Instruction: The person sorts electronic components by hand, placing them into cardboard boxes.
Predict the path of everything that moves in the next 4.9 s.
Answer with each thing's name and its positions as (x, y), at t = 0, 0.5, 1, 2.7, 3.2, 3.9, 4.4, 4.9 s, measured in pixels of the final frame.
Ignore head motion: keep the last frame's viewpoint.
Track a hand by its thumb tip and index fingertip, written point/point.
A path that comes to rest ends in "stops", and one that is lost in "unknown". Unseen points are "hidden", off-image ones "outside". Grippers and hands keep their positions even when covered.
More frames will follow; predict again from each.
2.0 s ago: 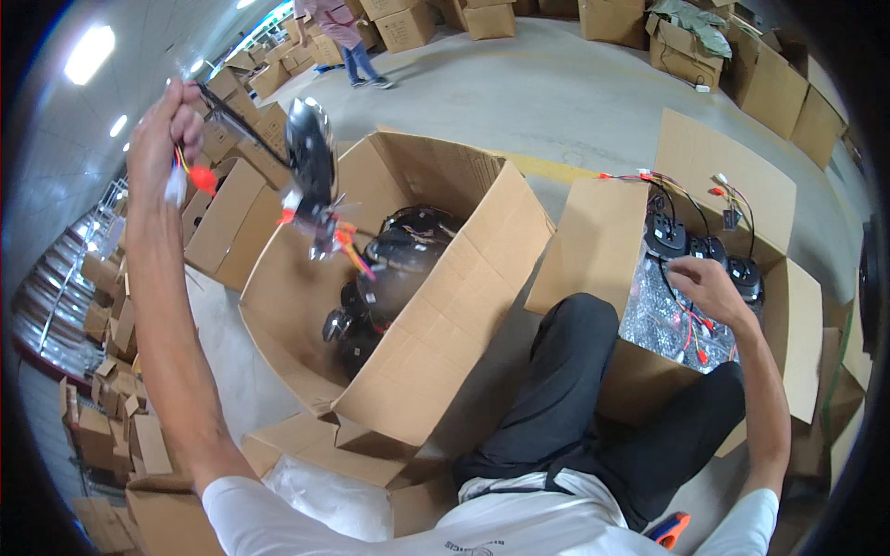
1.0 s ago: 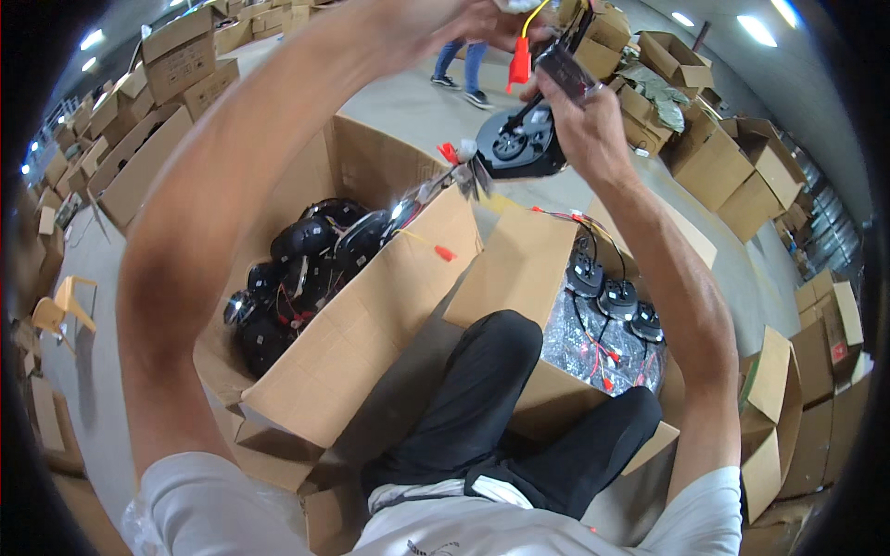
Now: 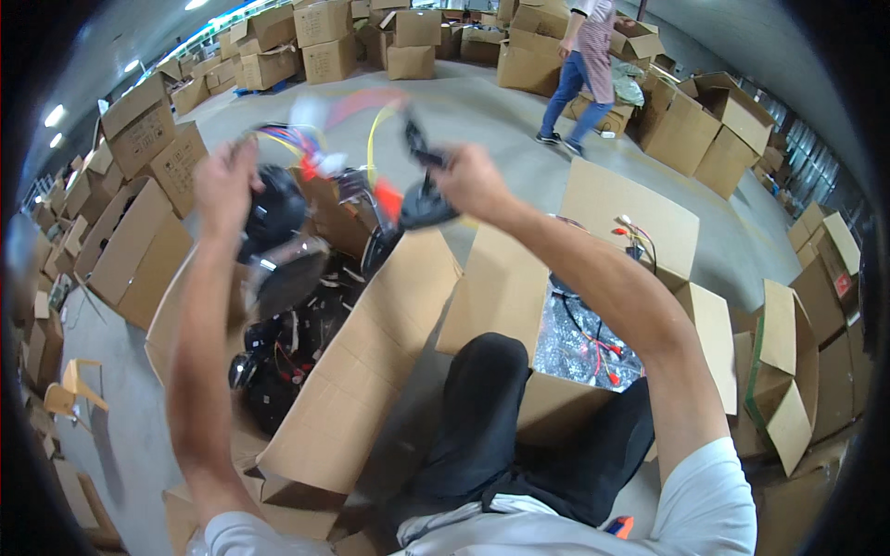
black oval electronic unit with wire harness: (428, 204) (549, 202) (542, 265) (403, 234) hidden hidden hidden hidden
black oval electronic unit with wire harness: (273, 208) (191, 326) (154, 289) (130, 81) (327, 171) (613, 347) (540, 447) (567, 436)
black oval electronic unit with wire harness: (289, 275) (242, 347) (300, 295) (291, 392) (357, 437) (441, 479) hidden hidden
left hand: (277, 143)/(278, 161) (207, 221)/(209, 242) (127, 152)/(139, 174) unknown
right hand: (438, 158)/(443, 163) (580, 149)/(565, 167) (561, 195)/(549, 220) (420, 179)/(416, 193) (419, 359)/(362, 386) (443, 533)/(436, 518) (518, 495)/(490, 468) (604, 419)/(581, 409)

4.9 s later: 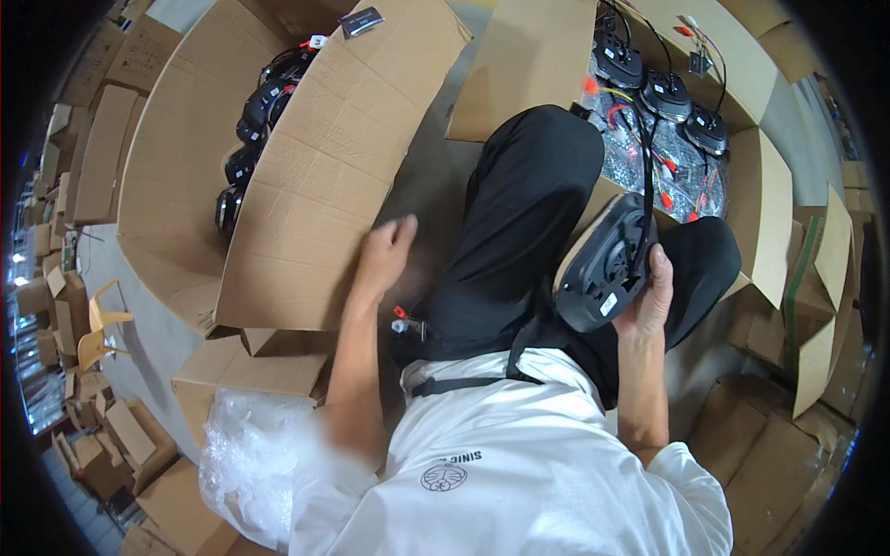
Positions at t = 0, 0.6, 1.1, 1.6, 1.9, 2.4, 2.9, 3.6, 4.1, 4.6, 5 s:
black oval electronic unit with wire harness: (604, 263) (591, 266) (613, 221) (631, 260) (715, 205) (677, 133) (683, 121) (737, 184) (776, 251) (778, 189) hidden
black oval electronic unit with wire harness: hidden (404, 302) (834, 230) (751, 228) (654, 30) (709, 66) (705, 68) (782, 153) (823, 241) (818, 190) (721, 94)
left hand: (418, 221)/(413, 232) (385, 285)/(400, 268) (696, 404)/(712, 311) (658, 242)/(706, 194) (580, 23)/(548, 11) (628, 121)/(608, 83) (645, 160)/(611, 106) (726, 219)/(680, 132) (729, 248)/(739, 167) (778, 180)/(770, 92) outside
right hand: (662, 249)/(626, 222) (644, 252)/(614, 224) (640, 207)/(624, 193) (659, 228)/(651, 212) (751, 211)/(733, 191) (724, 172)/(699, 142) (708, 184)/(667, 173) (770, 196)/(734, 159) (810, 280)/(825, 228) (782, 215)/(794, 163) (710, 86)/(701, 87)

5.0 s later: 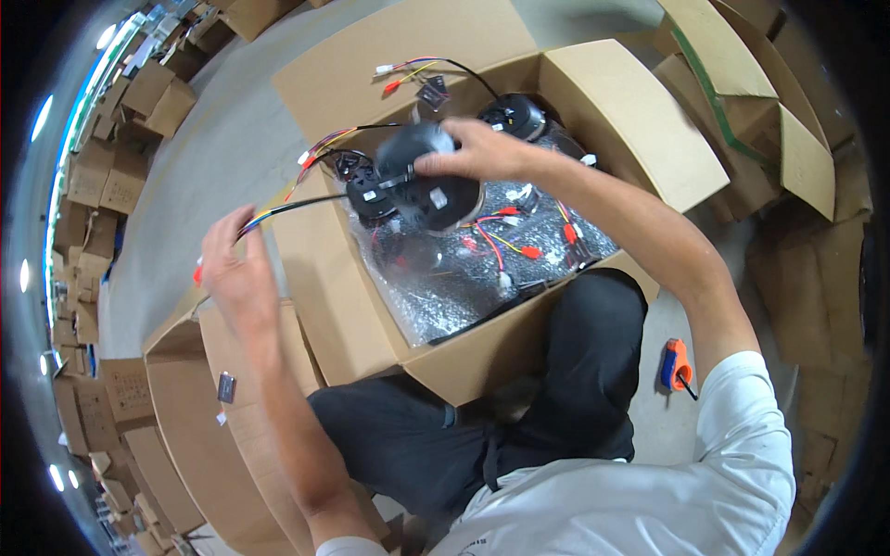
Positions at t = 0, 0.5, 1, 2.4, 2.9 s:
black oval electronic unit with wire harness: hidden hidden hidden (181, 503) (262, 328)
black oval electronic unit with wire harness: (427, 177) (394, 247) (392, 252) hidden hidden
left hand: (258, 231)/(249, 211) (328, 253)/(307, 216) (202, 327)/(188, 309) unknown
right hand: (419, 173)/(437, 149) (392, 235)/(428, 222) (462, 263)/(464, 235) (220, 390)/(216, 383) (267, 327)/(268, 325)

